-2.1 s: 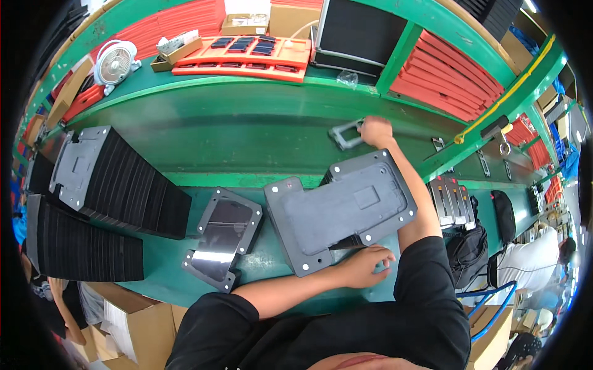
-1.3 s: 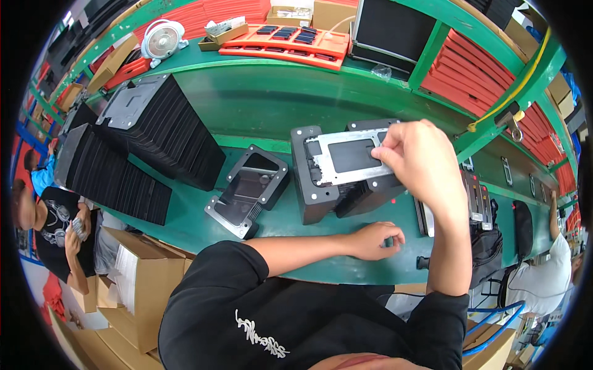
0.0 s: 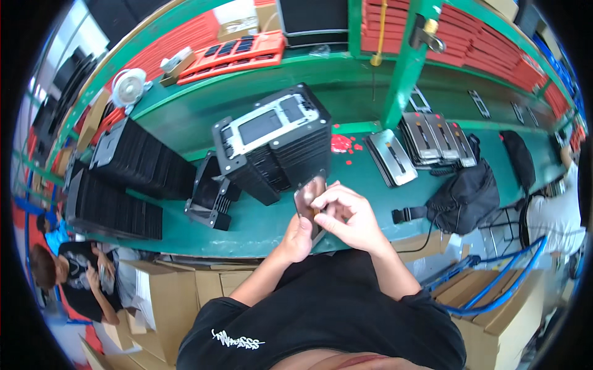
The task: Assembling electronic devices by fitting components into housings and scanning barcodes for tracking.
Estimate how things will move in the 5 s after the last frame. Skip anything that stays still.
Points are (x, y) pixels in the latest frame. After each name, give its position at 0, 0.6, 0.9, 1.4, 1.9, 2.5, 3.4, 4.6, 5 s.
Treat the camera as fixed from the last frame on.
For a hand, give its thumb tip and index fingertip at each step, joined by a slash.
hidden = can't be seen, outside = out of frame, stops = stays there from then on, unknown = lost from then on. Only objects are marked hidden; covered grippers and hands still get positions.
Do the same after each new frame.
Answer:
silver metal phone frame: (419, 100) (419, 100) (419, 100) (419, 100) (419, 100) (419, 100) (419, 100) (419, 100) (371, 93)
phone screen with silver back: (311, 203) (219, 113) (257, 110) (277, 114) (276, 117) (271, 126) (271, 126) (206, 177) (202, 191)
black plastic fixture tray: (271, 128) (271, 128) (271, 128) (271, 128) (271, 128) (271, 128) (271, 128) (209, 181) (197, 193)
thin tool on yellow cord: (374, 76) (374, 76) (374, 76) (374, 76) (374, 76) (374, 76) (273, 158) (339, 81) (362, 78)
left hand: (304, 219)/(319, 183) (210, 166)/(190, 101) (253, 136)/(227, 77) (272, 137)/(256, 73) (272, 142)/(254, 80) (233, 160)/(227, 123) (252, 174)/(240, 130) (212, 206)/(186, 186) (221, 203)/(174, 168)
right hand: (318, 216)/(316, 204) (326, 99)/(324, 93) (328, 79)/(330, 84) (311, 104)/(315, 107) (308, 111)/(313, 113) (324, 97)/(330, 96) (280, 207)/(285, 203) (348, 63)/(329, 75) (347, 86)/(354, 82)

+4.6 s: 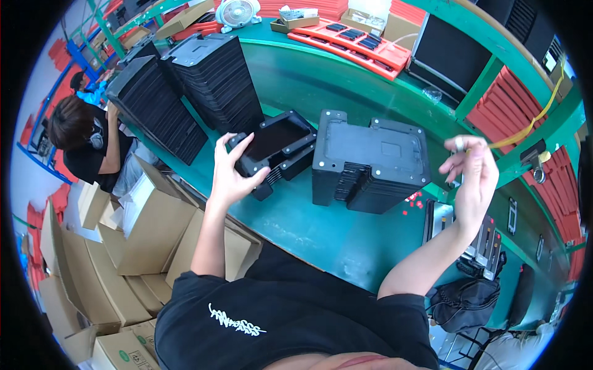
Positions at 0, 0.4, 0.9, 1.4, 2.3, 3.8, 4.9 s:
silver metal phone frame: (457, 176) (456, 163) (435, 154) (411, 143) (426, 104) (364, 144) (383, 148)
phone screen with silver back: (275, 139) (265, 150) (265, 150) (265, 150) (265, 150) (265, 150) hidden
black plastic fixture tray: (275, 144) (264, 152) stops
thin tool on yellow cord: (461, 151) (478, 155) (495, 161) stops
left hand: (263, 168)/(250, 134) (280, 175)/(256, 113) (338, 175)/(329, 99) (338, 175)/(325, 97) (343, 177)/(326, 93) (347, 179)/(332, 100) (337, 174)/(332, 127)
right hand: (481, 145)/(454, 137) (441, 143)/(447, 142) (426, 155)/(436, 155) (399, 148)/(405, 148) (432, 124)/(435, 123) (392, 144)/(404, 152) (479, 167)/(478, 172)

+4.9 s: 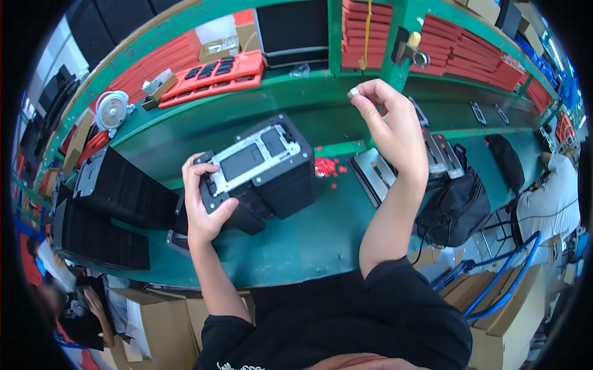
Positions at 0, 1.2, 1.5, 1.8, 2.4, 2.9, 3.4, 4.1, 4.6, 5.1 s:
phone screen with silver back: (375, 174) (308, 260) (302, 255) (289, 252) (184, 212) (234, 163) (264, 139) (260, 139) (255, 150) (256, 149)
left hand: (240, 203)/(214, 168) (320, 274)/(304, 234) (292, 290)/(297, 237) (253, 277)/(290, 235) (184, 267)/(200, 191) (234, 186)/(204, 139) (264, 158)/(236, 112) (261, 158)/(231, 113) (258, 172)/(228, 119) (240, 172)/(216, 122)
right hand: (351, 104)/(359, 106) (304, 265)/(307, 252) (297, 271)/(298, 252) (292, 291)/(283, 277) (313, 205)/(297, 180) (328, 111)/(329, 107) (307, 109)/(312, 119) (306, 100)/(309, 121) (288, 135)/(300, 130) (290, 143)/(301, 146)

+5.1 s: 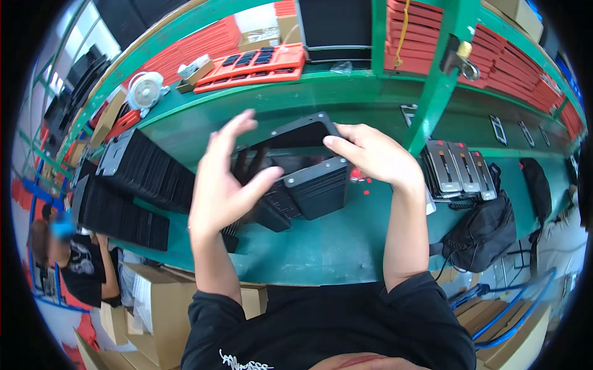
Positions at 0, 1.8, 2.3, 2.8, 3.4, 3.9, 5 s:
silver metal phone frame: (410, 116) (410, 116) (410, 116) (410, 116) (410, 116) (410, 116) (325, 121)
thin tool on yellow cord: (397, 72) (244, 217) (245, 168) (255, 162) (266, 156) (349, 86) (377, 78)
left hand: (269, 169)/(247, 115) (230, 186)/(221, 143) (220, 184)/(220, 146) (179, 187)/(180, 173) (211, 230)/(189, 219) (213, 219)/(175, 173) (257, 197)/(233, 148)
right hand: (323, 142)/(334, 147) (251, 236)/(262, 224) (242, 190)/(254, 184) (256, 187)/(277, 184) (262, 180)/(278, 176) (335, 86)/(327, 92) (327, 128)/(332, 123)

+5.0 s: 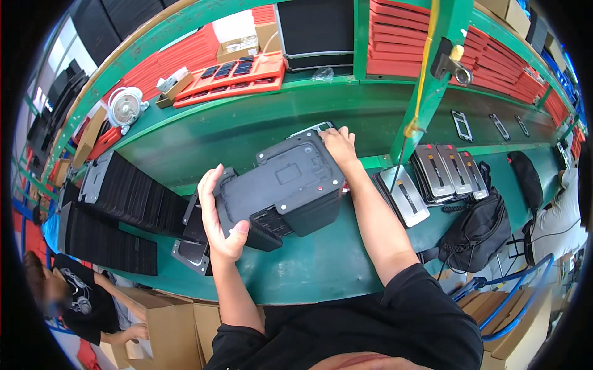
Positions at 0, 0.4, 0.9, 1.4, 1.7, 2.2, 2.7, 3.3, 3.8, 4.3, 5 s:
silver metal phone frame: (313, 130) (342, 139) (298, 121) (267, 183) (264, 180) (274, 178) stops
phone screen with silver back: (406, 195) (406, 195) (406, 195) (406, 195) (406, 195) (406, 195) (406, 195) (384, 181) (316, 245) (267, 224) (266, 173)
left hand: (249, 221)/(219, 167) (251, 219)/(219, 166) (260, 229)/(212, 164) (263, 229)/(223, 171) (259, 227)/(240, 188) (254, 227)/(237, 186) (255, 233)/(234, 191) (253, 228)/(224, 177) (326, 281)/(322, 218) (229, 252)/(295, 212) (259, 196)/(231, 140)
right hand: (316, 139)/(321, 133) (350, 137)/(355, 136) (321, 117)/(328, 115) (284, 176)/(301, 173) (289, 172)/(305, 169) (383, 168)/(391, 163) (357, 170)/(359, 154) (371, 170)/(366, 159) (332, 183)/(326, 159) (288, 250)/(270, 168) (346, 122)/(345, 104)

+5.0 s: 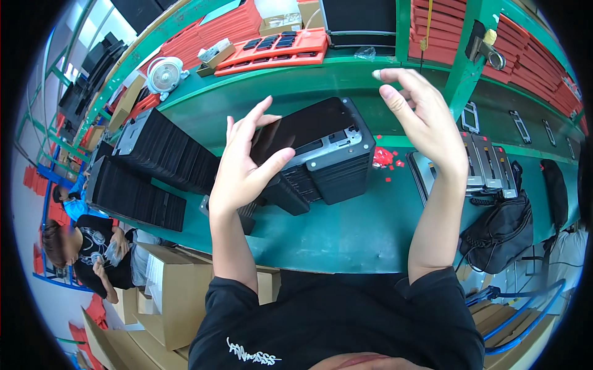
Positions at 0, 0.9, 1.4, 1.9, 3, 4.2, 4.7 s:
phone screen with silver back: (301, 129) (307, 134) (310, 137) (310, 137) (288, 124) hidden (221, 173)
black plastic fixture tray: (315, 146) (315, 146) (315, 146) (315, 146) (289, 129) hidden (220, 176)
thin tool on yellow cord: (423, 55) (423, 55) (423, 55) (399, 113) (321, 139) (370, 84) (340, 107)
left hand: (292, 155)/(270, 100) (297, 160)/(280, 100) (271, 169)/(264, 130) (275, 178)/(269, 133) (266, 160)/(256, 126) (322, 180)/(317, 114) (331, 130)/(336, 107)
right hand: (382, 91)/(382, 76) (350, 125)/(360, 126) (353, 123)/(367, 132) (404, 87)/(393, 105) (353, 105)/(336, 127) (357, 114)/(363, 109) (340, 146)/(346, 147)

